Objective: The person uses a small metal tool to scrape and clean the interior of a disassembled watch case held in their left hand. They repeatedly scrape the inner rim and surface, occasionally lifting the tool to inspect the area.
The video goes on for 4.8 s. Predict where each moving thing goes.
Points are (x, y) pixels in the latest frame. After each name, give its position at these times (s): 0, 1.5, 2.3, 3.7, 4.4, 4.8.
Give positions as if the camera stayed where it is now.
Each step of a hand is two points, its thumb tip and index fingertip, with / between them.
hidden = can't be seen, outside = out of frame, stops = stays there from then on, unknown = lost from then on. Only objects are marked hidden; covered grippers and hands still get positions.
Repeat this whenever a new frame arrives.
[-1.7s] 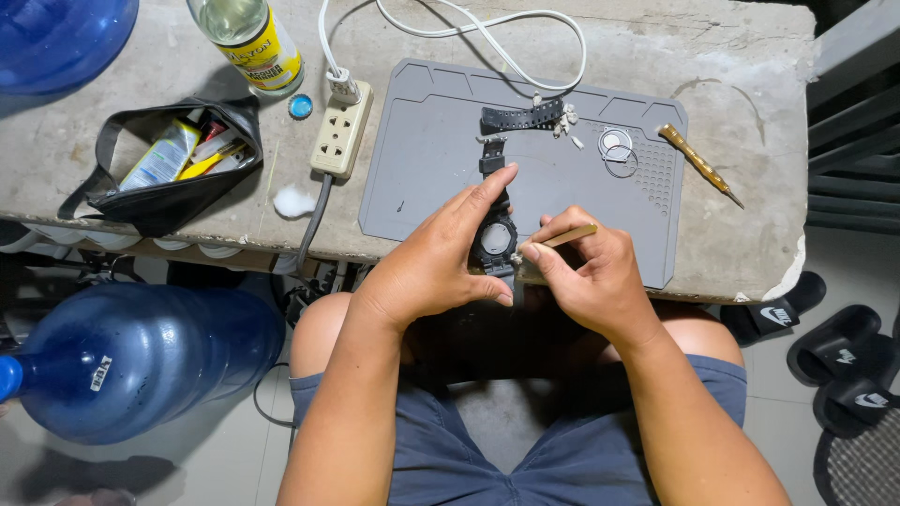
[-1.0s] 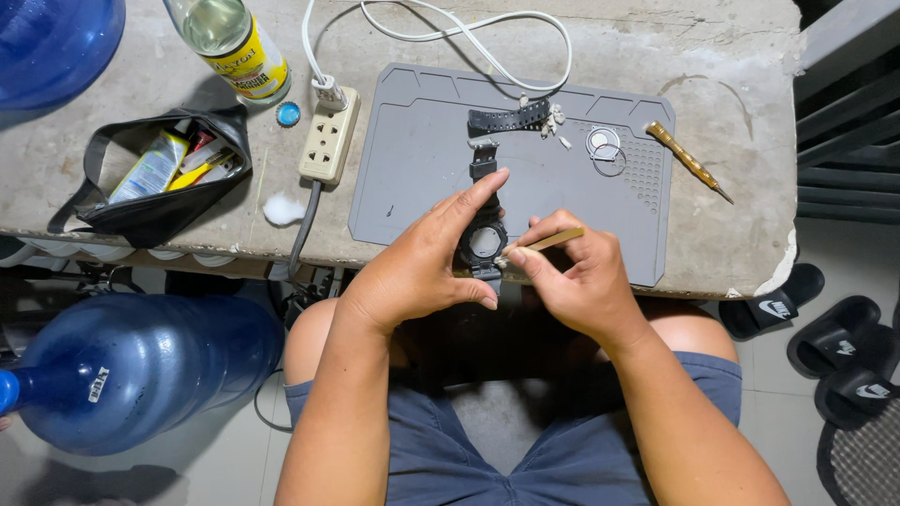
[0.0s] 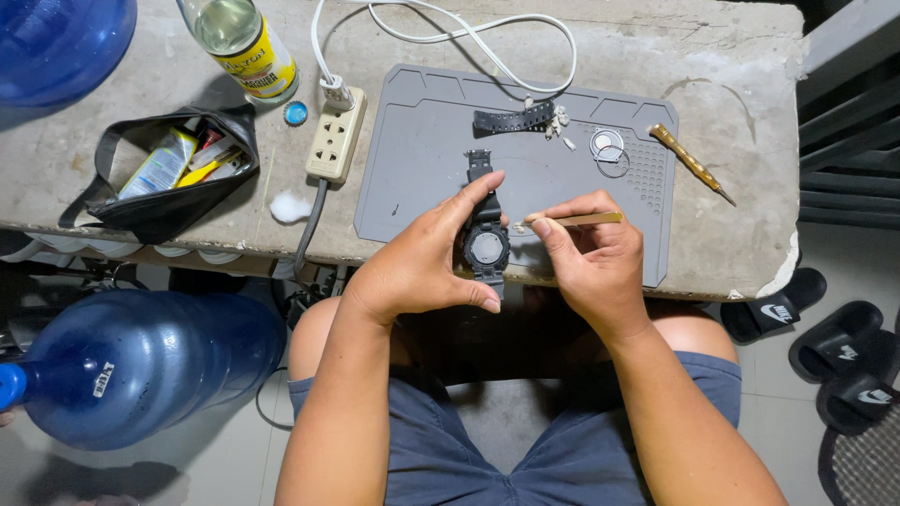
metal tweezers: (574, 221) (563, 219) (558, 219) stops
small dirty cotton wad: (517, 228) (509, 227) (509, 230) stops
right hand: (539, 216)/(546, 213) (527, 215)/(533, 213) (522, 221)/(529, 219) (528, 212)/(537, 209) (514, 221)/(520, 217) (519, 220)/(528, 215)

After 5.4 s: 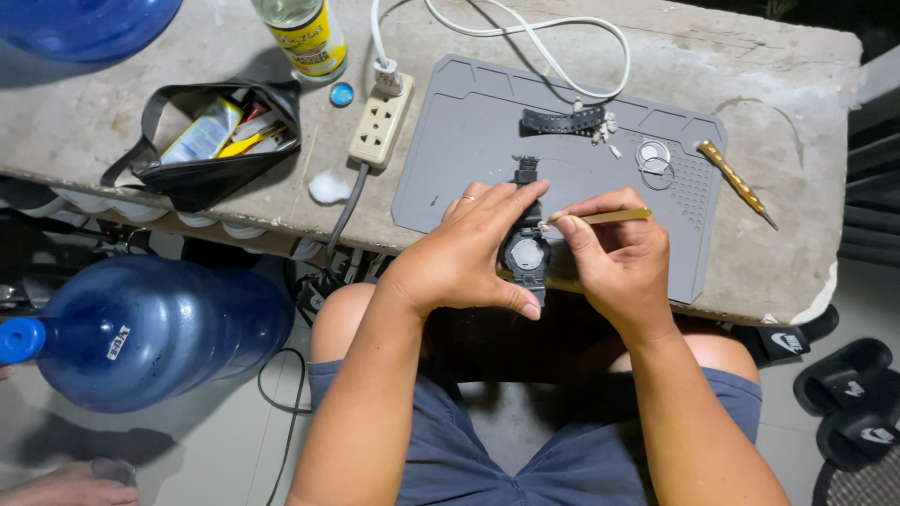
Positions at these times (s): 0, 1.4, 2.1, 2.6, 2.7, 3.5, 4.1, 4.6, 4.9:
metal tweezers: (602, 216) (562, 233) (559, 232) (564, 230) (561, 232) (558, 240) (555, 244) (553, 238) (557, 233)
small dirty cotton wad: (543, 226) (515, 240) (513, 243) (514, 245) (513, 247) (513, 247) (516, 255) (513, 253) (516, 244)
right hand: (563, 215)/(572, 213) (525, 233)/(531, 230) (522, 235)/(529, 228) (528, 235)/(531, 227) (527, 238)/(530, 229) (521, 243)/(525, 238) (523, 254)/(526, 248) (519, 247)/(523, 239) (526, 237)/(527, 232)

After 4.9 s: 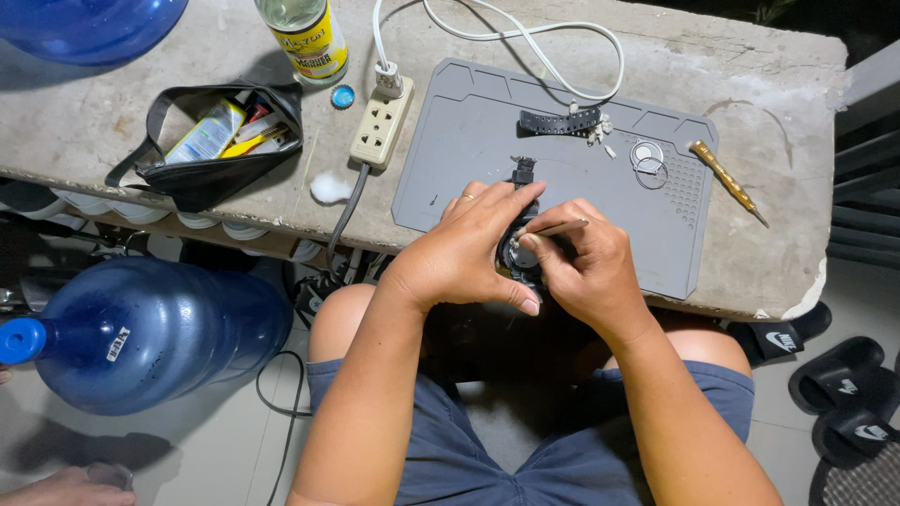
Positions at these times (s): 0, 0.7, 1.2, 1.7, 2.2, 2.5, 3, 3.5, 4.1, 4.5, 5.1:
right hand: (524, 234)/(526, 230) (516, 232)/(521, 229) (519, 235)/(520, 228) (519, 243)/(519, 236) (521, 247)/(520, 240) (519, 250)/(520, 241) (517, 249)/(519, 240) (523, 227)/(522, 221) (518, 252)/(520, 244) (523, 258)/(522, 249) (525, 258)/(524, 250)

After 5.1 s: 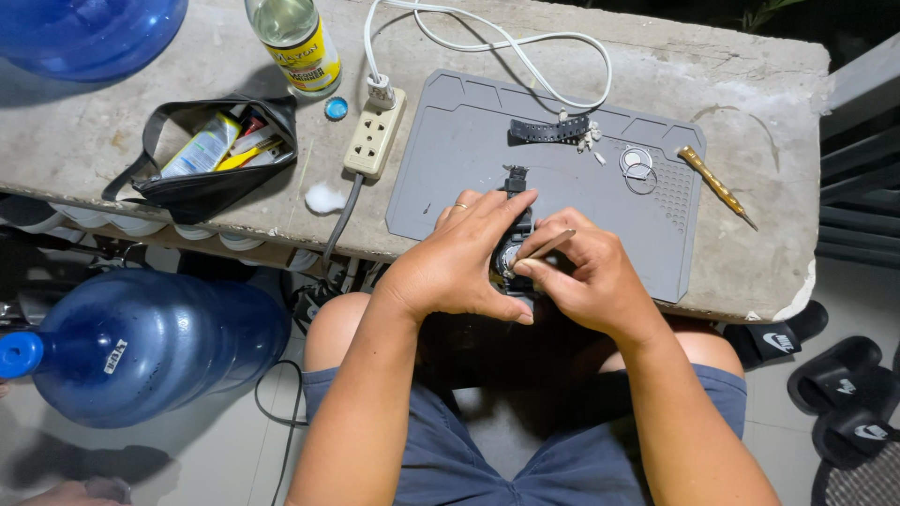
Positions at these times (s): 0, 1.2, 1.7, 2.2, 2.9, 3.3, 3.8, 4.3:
metal tweezers: (547, 247) (553, 251) (584, 245) (576, 252) (574, 260) (576, 258) (579, 258) (592, 243)
right hand: (518, 265)/(517, 257) (521, 267)/(517, 260) (549, 263)/(548, 253) (541, 269)/(541, 261) (539, 273)/(540, 266) (540, 272)/(543, 265) (545, 268)/(545, 261) (558, 255)/(561, 250)

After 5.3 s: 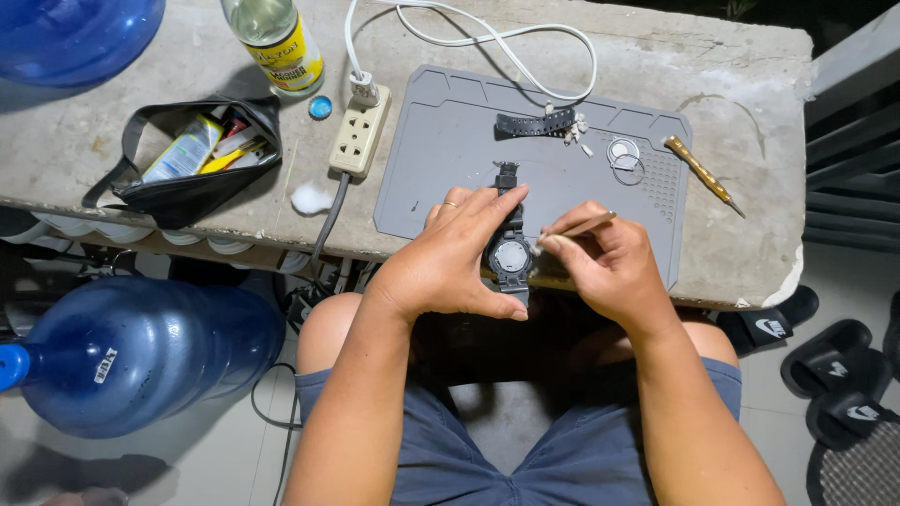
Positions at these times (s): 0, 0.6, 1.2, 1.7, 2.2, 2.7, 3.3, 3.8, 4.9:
black wristwatch with open case: (510, 256) (511, 255) (511, 256) (511, 256) (511, 256) (511, 255) (512, 255) (511, 255) (528, 223)
metal tweezers: (579, 229) (576, 225) (571, 224) (567, 223) (578, 223) (577, 234) (568, 247) (584, 236) (693, 178)
small dirty cotton wad: (534, 247) (531, 242) (528, 241) (524, 236) (533, 245) (534, 260) (527, 273) (540, 262) (599, 194)
left hand: (518, 323)/(520, 192) (516, 323)/(521, 191) (517, 323)/(521, 191) (518, 325)/(522, 190) (516, 324)/(520, 193) (516, 325)/(520, 193) (515, 323)/(521, 192) (515, 318)/(520, 191) (541, 260)/(532, 174)
right hand: (546, 238)/(546, 234) (538, 233)/(537, 228) (535, 232)/(536, 225) (533, 231)/(535, 224) (543, 233)/(541, 226) (544, 247)/(542, 241) (533, 262)/(531, 256) (551, 253)/(551, 246) (663, 176)/(660, 170)

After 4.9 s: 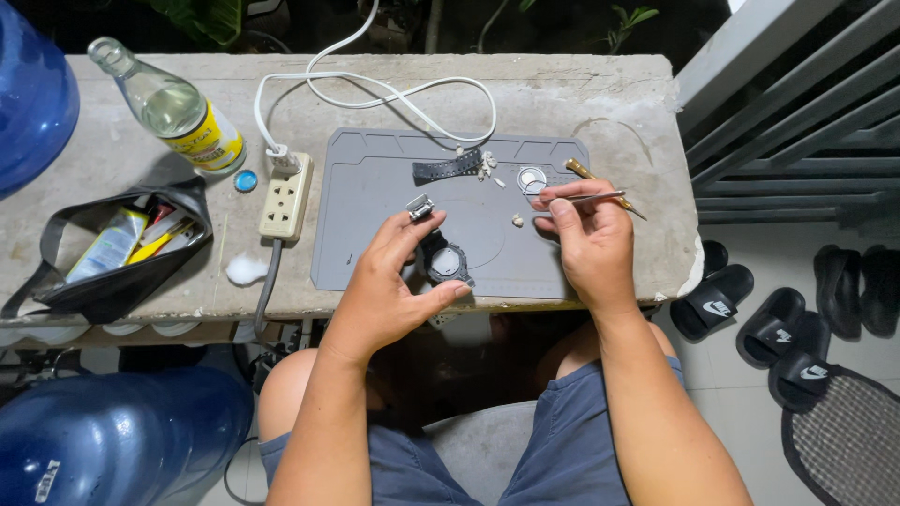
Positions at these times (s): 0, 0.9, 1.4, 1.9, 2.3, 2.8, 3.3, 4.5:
metal tweezers: (582, 197) (503, 283) (498, 287) (497, 286) (497, 288) (498, 289) (498, 286) (516, 253)
left hand: (463, 292)/(441, 216) (457, 307)/(425, 201) stops
right hand: (557, 199)/(554, 193) (465, 285)/(474, 277) (470, 288)/(467, 284) (472, 288)/(465, 284) (466, 288)/(463, 286) (469, 287)/(461, 288) (470, 284)/(466, 286) (484, 255)/(499, 252)

